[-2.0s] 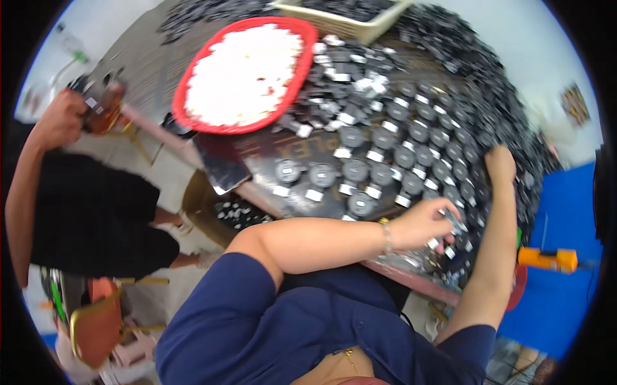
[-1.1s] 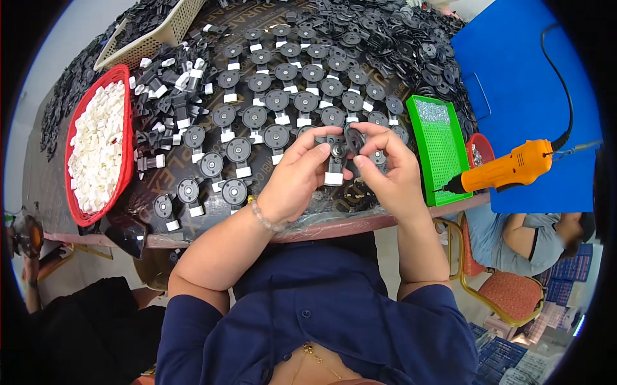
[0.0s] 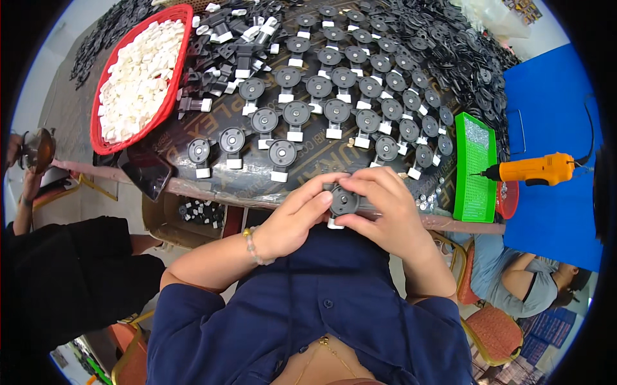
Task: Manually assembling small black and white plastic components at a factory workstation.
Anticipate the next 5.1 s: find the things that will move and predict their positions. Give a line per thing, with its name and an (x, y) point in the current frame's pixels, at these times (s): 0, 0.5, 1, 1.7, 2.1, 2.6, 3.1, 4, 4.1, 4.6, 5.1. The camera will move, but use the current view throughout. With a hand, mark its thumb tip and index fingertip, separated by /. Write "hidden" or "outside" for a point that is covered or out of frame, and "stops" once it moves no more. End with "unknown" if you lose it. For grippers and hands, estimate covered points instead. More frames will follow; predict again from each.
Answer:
black bracket with white tip: (336, 214) (313, 208) (320, 165) stops
black round disc: (342, 199) (311, 192) (301, 105) stops
black bracket with white tip: hidden hidden hidden (311, 152) (372, 172) (378, 174) (377, 151) (329, 147) stops
small metal bushing: hidden hidden hidden hidden (421, 185) (380, 174) (379, 146) (331, 144) stops
left hand: (327, 189)/(346, 176) (291, 188)/(306, 162) (219, 89)/(225, 70) (307, 153)/(314, 130) (373, 186)/(375, 143) (379, 187)/(378, 153) (378, 144)/(382, 123) (334, 141)/(334, 119) stops
right hand: (342, 223)/(347, 179) (320, 207)/(311, 167) (337, 161)/(337, 127) (419, 207)/(422, 202) (422, 191)/(425, 186) (414, 160)/(413, 148) (453, 81)/(456, 78) (414, 72)/(411, 61) (415, 73)/(413, 61) (418, 72)/(415, 61) (421, 76)/(417, 62)

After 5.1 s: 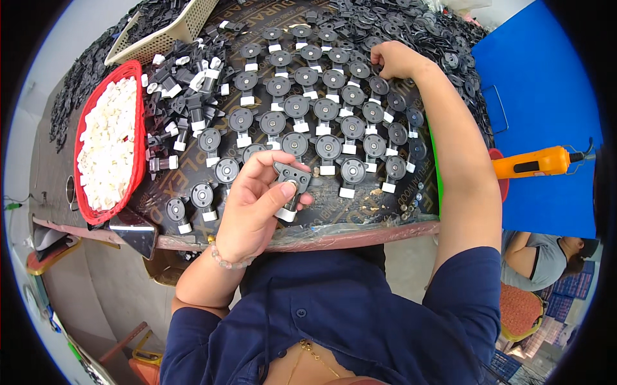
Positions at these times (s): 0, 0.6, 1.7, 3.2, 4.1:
black bracket with white tip: (290, 188) (290, 188) (338, 207) (323, 226) (319, 207)
black round disc: hidden hidden (370, 194) (329, 211) (320, 188)
small metal bushing: (291, 184) (291, 185) (340, 200) hidden hidden
left hand: (290, 185)/(289, 158) (290, 185)/(288, 158) (326, 197)/(333, 177) (295, 245)/(291, 207) (310, 217)/(317, 195)
right hand: (384, 76)/(377, 62) (368, 62)/(356, 48) (356, 212)/(373, 186) (326, 227)/(330, 196) (414, 164)/(421, 150)

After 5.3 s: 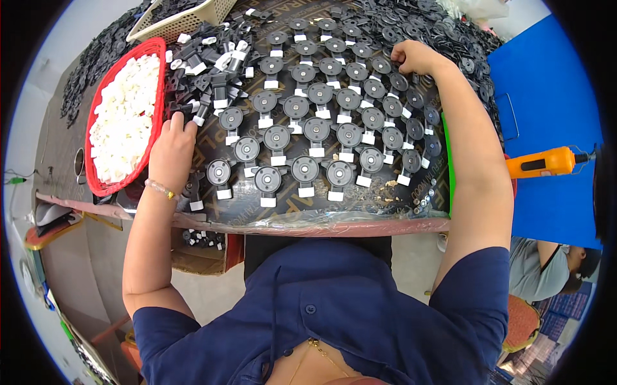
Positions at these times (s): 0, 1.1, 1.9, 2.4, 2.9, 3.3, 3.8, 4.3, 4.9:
black bracket with white tip: hidden (256, 206) (290, 193) (331, 202) (337, 210) (357, 211) (388, 211) (389, 215) (383, 221)
black round disc: hidden hidden (441, 93) hidden hidden hidden hidden (447, 200) (431, 202)
small metal bushing: hidden hidden hidden hidden hidden hidden (411, 201) (396, 211) hidden
left hand: (185, 139)/(188, 133) (245, 214)/(233, 176) (285, 200)/(273, 181) (327, 216)/(334, 174) (343, 223)/(339, 178) (358, 222)/(361, 183) (388, 220)/(390, 187) (390, 225)/(394, 193) (388, 218)/(388, 201)
right hand: (403, 72)/(394, 59) (403, 74)/(397, 61) (430, 97)/(429, 87) (427, 209)/(429, 201) (420, 202)/(423, 200) (424, 202)/(426, 199) (419, 208)/(416, 201) (408, 216)/(403, 207) (429, 213)/(436, 189)

